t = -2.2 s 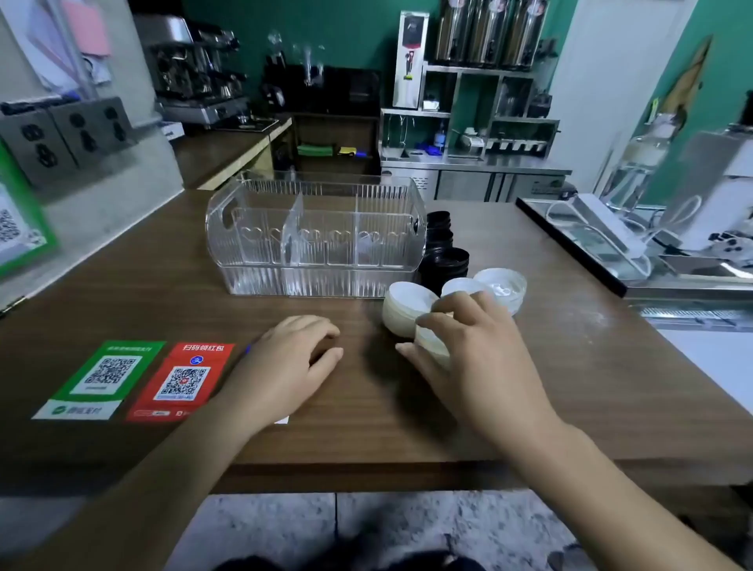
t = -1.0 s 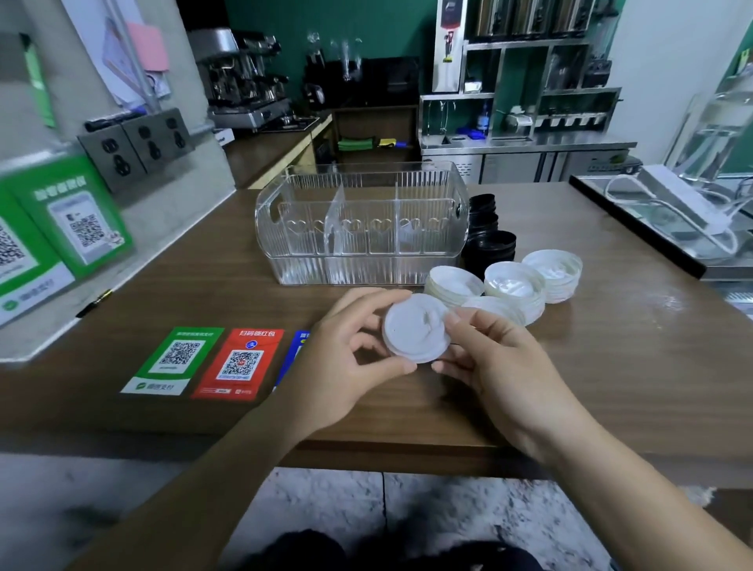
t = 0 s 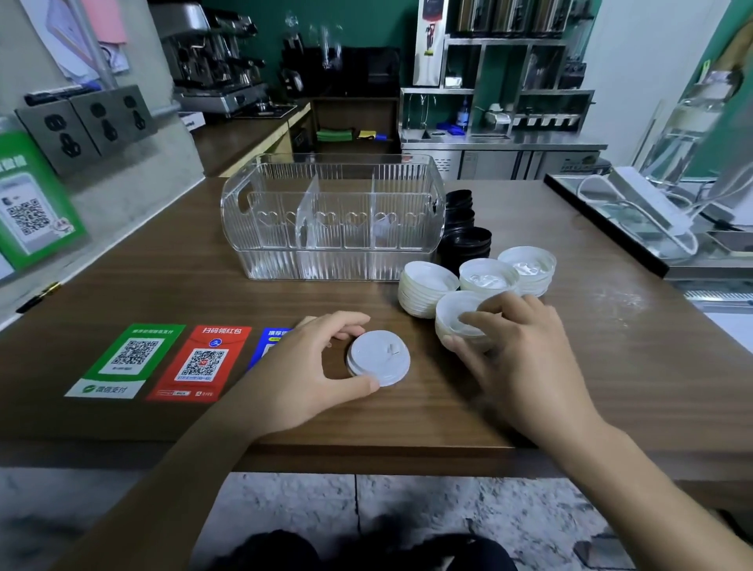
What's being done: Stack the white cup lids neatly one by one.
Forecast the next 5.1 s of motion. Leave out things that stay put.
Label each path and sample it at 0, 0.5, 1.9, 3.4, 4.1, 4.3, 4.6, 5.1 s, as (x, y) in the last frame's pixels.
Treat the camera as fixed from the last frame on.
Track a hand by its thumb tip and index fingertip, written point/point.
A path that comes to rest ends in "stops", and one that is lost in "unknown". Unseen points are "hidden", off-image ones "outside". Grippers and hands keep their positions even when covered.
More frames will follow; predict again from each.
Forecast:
white cup lid: (464, 313) (468, 310) (394, 321) (386, 361) (385, 357) (385, 355) stops
left hand: (373, 382)/(368, 320) (374, 382)/(372, 327) (393, 359)/(378, 288) (390, 388)/(382, 342) (381, 386)/(375, 324) (379, 380)/(376, 322) (374, 371)/(371, 320) (374, 376)/(373, 323)
right hand: (458, 337)/(469, 324) (468, 340)/(473, 340) (418, 340)/(431, 298) (395, 374)/(400, 347) (393, 372)/(405, 338) (396, 367)/(405, 336) (405, 369)/(407, 341) (454, 344)/(463, 349)

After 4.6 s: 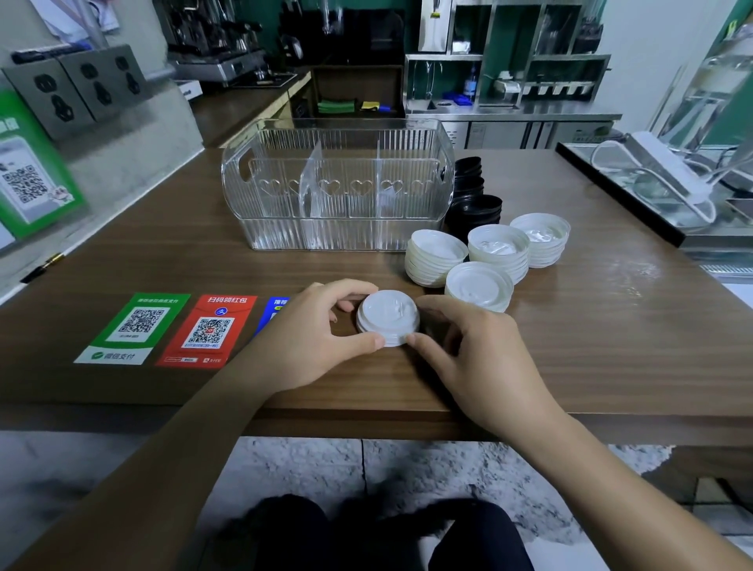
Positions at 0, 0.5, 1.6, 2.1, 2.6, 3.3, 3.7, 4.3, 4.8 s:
white cup lid: (478, 287) (471, 285) (461, 270) (393, 288) (389, 306) stops
left hand: (382, 339)/(378, 288) (382, 344)/(380, 292) (384, 329)/(375, 265) (390, 330)/(383, 255) (397, 338)/(382, 276) (394, 341)/(383, 278) (388, 341)/(381, 276) stops
right hand: (413, 335)/(415, 308) (463, 312)/(471, 317) (481, 288)/(479, 295) (435, 280)/(420, 286) (404, 325)/(406, 295) (398, 322)/(408, 323) (397, 328)/(413, 330) (466, 310)/(475, 317) (468, 315)/(486, 317)

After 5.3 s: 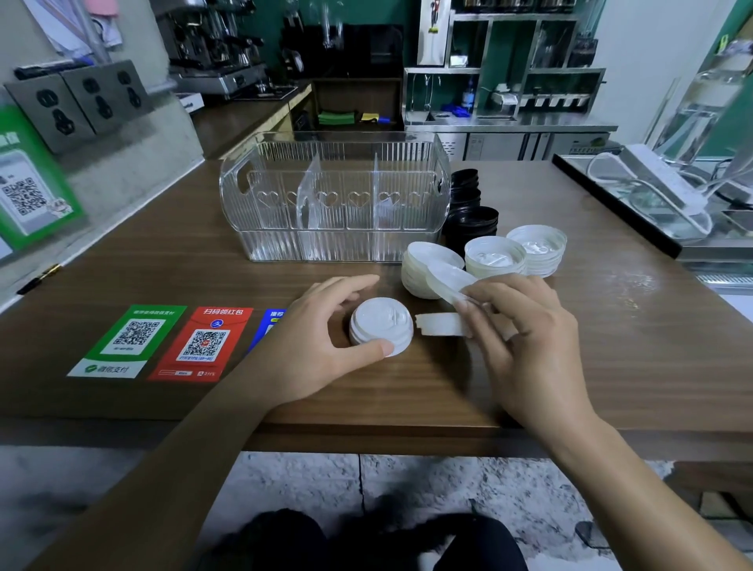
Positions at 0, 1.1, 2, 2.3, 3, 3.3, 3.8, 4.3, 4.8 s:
white cup lid: (454, 285) (388, 291) (381, 315) (382, 313) (377, 314) (377, 316) (376, 316) (373, 328) hidden
white cup lid: (446, 325) (444, 340) (444, 340) (444, 340) (444, 340) (444, 340) (451, 331) (393, 294) (377, 295)
left hand: (387, 347)/(376, 280) (382, 335)/(370, 259) (391, 358)/(366, 296) (386, 354)/(377, 295) (385, 348)/(375, 295) (388, 351)/(373, 286) (392, 359)/(375, 281) (379, 346)/(368, 246) (383, 339)/(362, 275)
right hand: (470, 305)/(472, 306) (432, 268)/(422, 294) (408, 334)/(410, 300) (404, 333)/(397, 307) (407, 318)/(406, 300) (453, 327)/(451, 317) (461, 348)/(465, 350) (430, 270)/(419, 269) (375, 330)/(391, 269)

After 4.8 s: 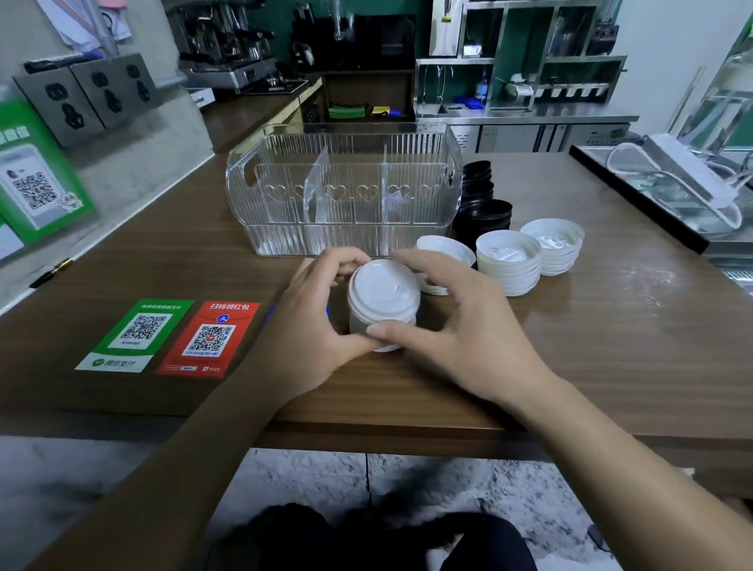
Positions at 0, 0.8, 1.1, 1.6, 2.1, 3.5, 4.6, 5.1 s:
white cup lid: (384, 291) (386, 308) (385, 310) (382, 309) (382, 308) (384, 288) hidden hidden
white cup lid: (445, 251) (445, 251) (445, 251) (445, 251) (445, 251) (443, 219) (393, 278) (389, 286)
left hand: (390, 336)/(368, 270) (392, 349)/(361, 255) (390, 355)/(367, 265) (389, 353)/(366, 258) (388, 349)/(384, 285) (401, 305)/(374, 230) (392, 325)/(370, 227) (394, 327)/(372, 241)
right hand: (381, 327)/(398, 264) (387, 333)/(383, 288) (389, 327)/(391, 281) (383, 328)/(389, 281) (388, 325)/(391, 272) (463, 229)/(464, 247) (393, 299)/(406, 253) (383, 303)/(404, 267)

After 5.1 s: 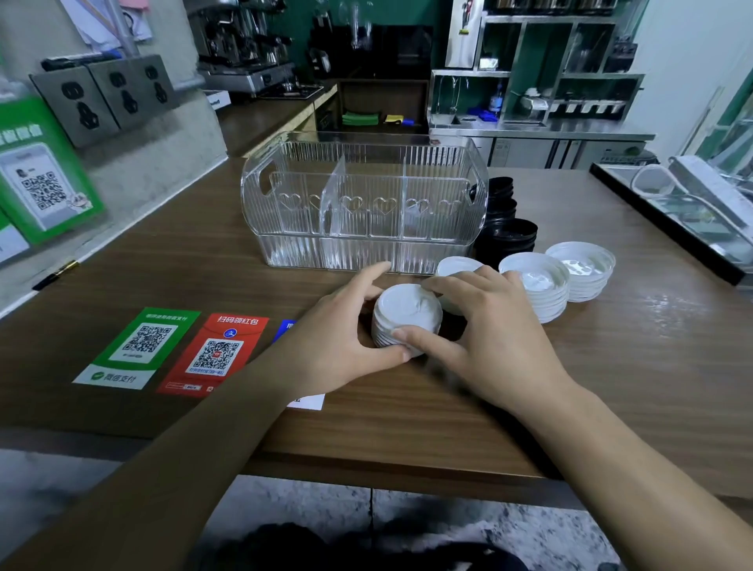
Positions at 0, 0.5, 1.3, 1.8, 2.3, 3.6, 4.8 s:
white cup lid: (460, 272) (460, 272) (463, 278) (464, 276) (460, 283) (407, 277) (401, 303)
left hand: (411, 353)/(391, 259) (409, 354)/(406, 291) (413, 344)/(397, 270) (403, 332)/(402, 289) (398, 333)/(398, 290) (408, 321)/(394, 243) (412, 348)/(401, 290)
right hand: (402, 327)/(425, 288) (404, 332)/(428, 299) (469, 298)/(471, 284) (468, 303)/(473, 309) (466, 304)/(466, 307) (453, 277)/(447, 257) (413, 310)/(417, 282)

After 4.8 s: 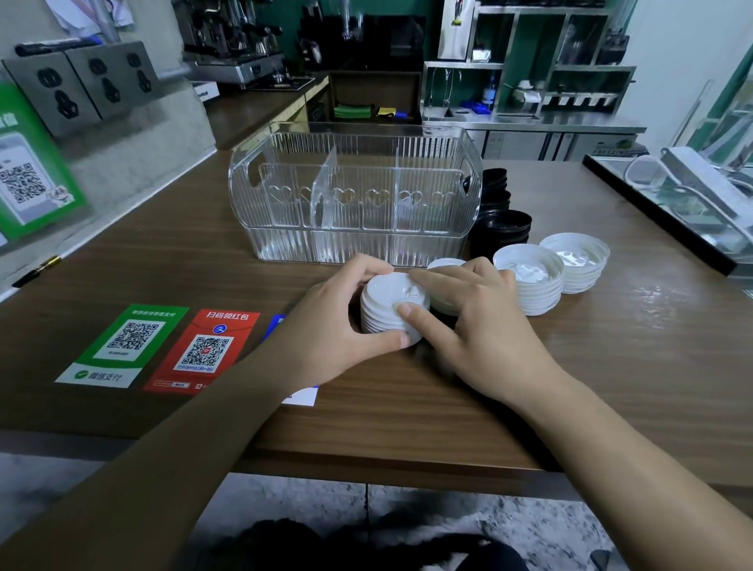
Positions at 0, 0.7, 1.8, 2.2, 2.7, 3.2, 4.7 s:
white cup lid: (452, 277) (456, 282) (458, 272) (435, 255) (397, 268) (395, 282) (385, 281)
left hand: (406, 342)/(394, 283) (409, 330)/(388, 267) (406, 322)/(393, 278) (404, 335)/(392, 229) (406, 314)/(382, 238) (417, 347)/(382, 250) (401, 309)/(377, 251)
right hand: (407, 303)/(411, 275) (451, 300)/(448, 285) (459, 279)/(462, 285) (480, 245)/(469, 278) (420, 265)/(420, 230) (399, 303)/(404, 263) (437, 308)/(454, 309)

